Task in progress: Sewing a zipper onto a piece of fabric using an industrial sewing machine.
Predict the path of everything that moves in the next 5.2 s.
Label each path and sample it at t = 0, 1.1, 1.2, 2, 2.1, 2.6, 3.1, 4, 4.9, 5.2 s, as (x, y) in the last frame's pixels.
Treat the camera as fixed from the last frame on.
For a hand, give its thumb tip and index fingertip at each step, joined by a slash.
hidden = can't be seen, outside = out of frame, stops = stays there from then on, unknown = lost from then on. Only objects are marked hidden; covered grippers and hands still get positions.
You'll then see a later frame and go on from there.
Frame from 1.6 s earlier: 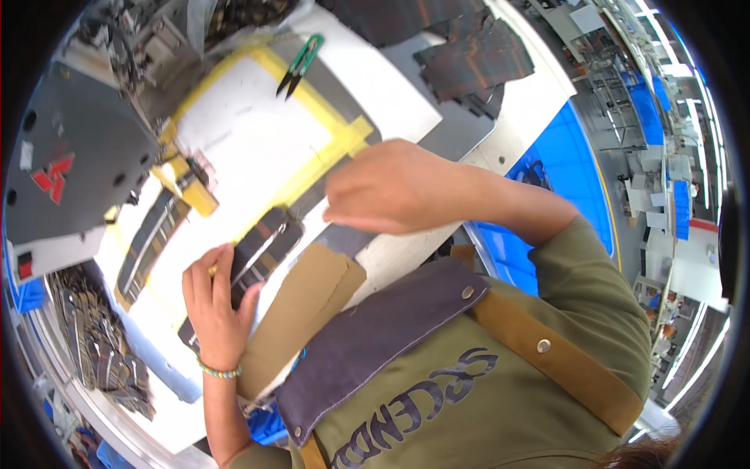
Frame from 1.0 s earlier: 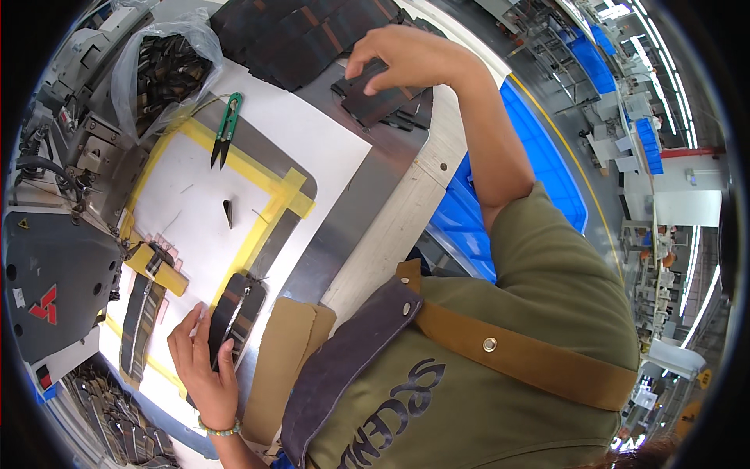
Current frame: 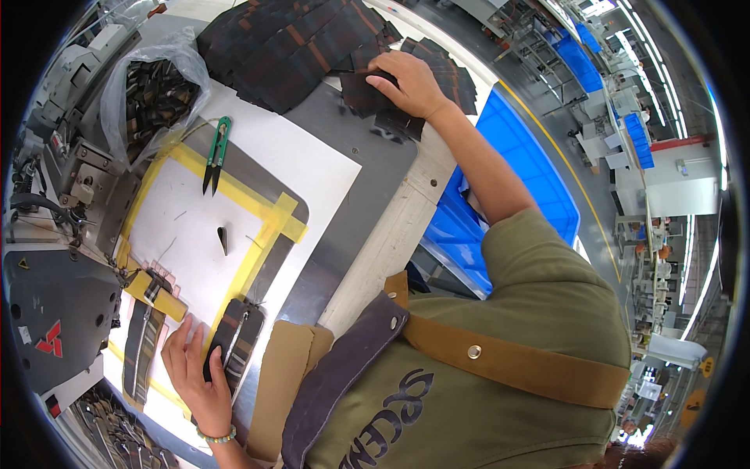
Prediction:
dark plaid fabric strip with white backing: hidden (383, 106) (383, 106) (340, 152) (329, 213) (288, 240) (288, 244) (271, 232) (207, 203) (210, 209)
stack of dark plaid fabric strips: (410, 80) (287, 70) stops
small dark fabric scrap: (221, 239) (221, 239) (221, 239) (221, 239) (221, 239) (207, 261) hidden hidden hidden hidden
left hand: (212, 351)/(199, 328) (211, 350)/(198, 326) (211, 350)/(197, 326) (250, 330)/(229, 292) (247, 310)/(225, 267) (229, 293)/(211, 262) (174, 179)/(154, 144) (180, 237)/(184, 242) (153, 279)/(169, 273) (164, 278)/(180, 280)
right hand: (367, 79)/(372, 70) (359, 63)/(338, 48) (376, 79)/(350, 62) (292, 123)/(276, 121) (257, 157)/(239, 152) (245, 204)/(235, 174) (253, 220)/(219, 185) (260, 229)/(236, 195) (167, 251)/(167, 240) (171, 260)/(169, 248)

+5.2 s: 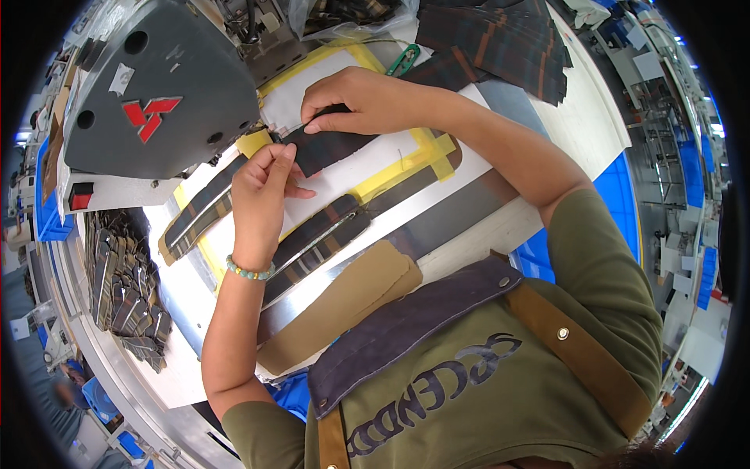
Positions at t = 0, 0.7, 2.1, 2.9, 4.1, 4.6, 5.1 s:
dark plaid fabric strip with white backing: (381, 108) (417, 139) (411, 163) (402, 179) (402, 180) (401, 177) (401, 174)
left hand: (289, 146)/(301, 158) (284, 146)/(310, 135) (306, 159)/(302, 143) (301, 157)/(300, 153) (308, 168)/(309, 164) (303, 157)/(301, 154) (310, 158)/(314, 163)
right hand: (311, 133)/(311, 123) (344, 157)/(339, 148) (323, 155)/(316, 149) (325, 158)/(326, 150) (325, 169)/(325, 165) (322, 163)/(320, 158) (325, 159)/(320, 153)

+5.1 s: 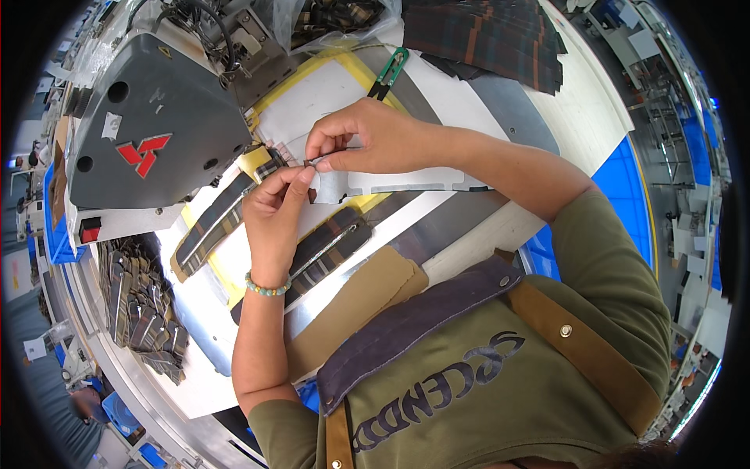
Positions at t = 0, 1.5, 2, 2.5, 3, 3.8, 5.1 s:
dark plaid fabric strip with white backing: (398, 181) (393, 173) (369, 155) (353, 119) (356, 126) (361, 110) (368, 99)
left hand: (308, 172)/(313, 176) (307, 174)/(311, 182) (287, 186)/(269, 177) (297, 169)/(302, 188) (259, 202)/(257, 186) (294, 206)/(282, 167) (297, 211)/(283, 172)
right hand: (322, 172)/(318, 166) (318, 159)/(317, 130) (337, 163)/(323, 153) (341, 83)/(337, 64) (298, 136)/(304, 130) (283, 141)/(290, 135) (330, 149)/(299, 166)

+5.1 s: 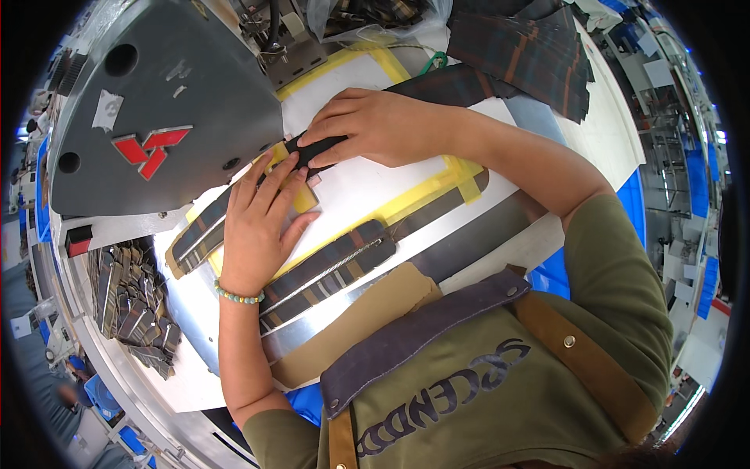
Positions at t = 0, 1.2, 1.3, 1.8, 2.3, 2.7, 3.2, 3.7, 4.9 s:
dark plaid fabric strip with white backing: (401, 103) (406, 87) (399, 82) (392, 85) (398, 95) (371, 121) (368, 118) (388, 101) (388, 98)
left hand: (311, 214)/(300, 171) (257, 192)/(268, 154) (253, 187)/(263, 150) (247, 158)/(234, 146) (258, 176)/(261, 159) (268, 170)/(270, 170) (271, 161)/(267, 173) (264, 163)/(269, 175) (276, 164)/(270, 178)
right hand: (353, 151)/(318, 166) (337, 139)/(300, 150) (331, 133)/(295, 142) (328, 129)/(307, 127) (350, 146)/(338, 139) (337, 126)/(342, 104) (320, 121)/(349, 98) (340, 155)/(310, 167) (340, 162)/(309, 168)

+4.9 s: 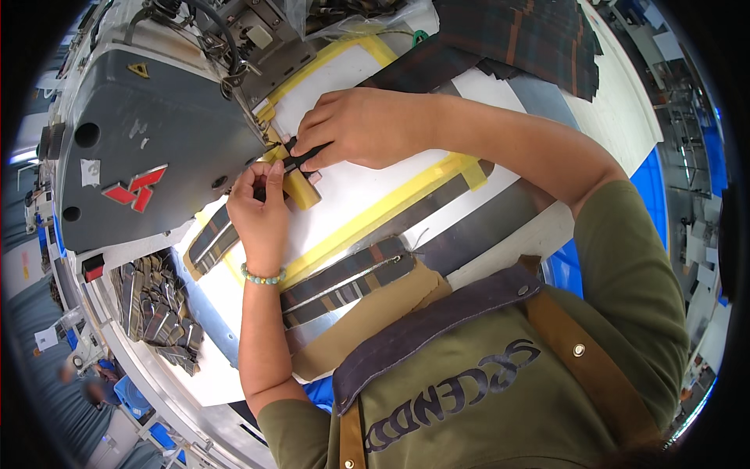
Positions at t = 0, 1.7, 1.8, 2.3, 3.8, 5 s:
dark plaid fabric strip with white backing: (384, 89) (382, 92) (383, 90) (389, 88) (367, 80) (378, 82)
left hand: (279, 166)/(276, 180) (303, 200)/(281, 164) (299, 204)/(278, 166) (309, 211)/(280, 168) (285, 180)/(262, 153) (294, 198)/(267, 161)
right hand: (341, 158)/(311, 168) (342, 159)/(310, 161) (338, 160)/(309, 160) (335, 162)/(312, 160) (357, 83)/(353, 56) (336, 145)/(301, 149)

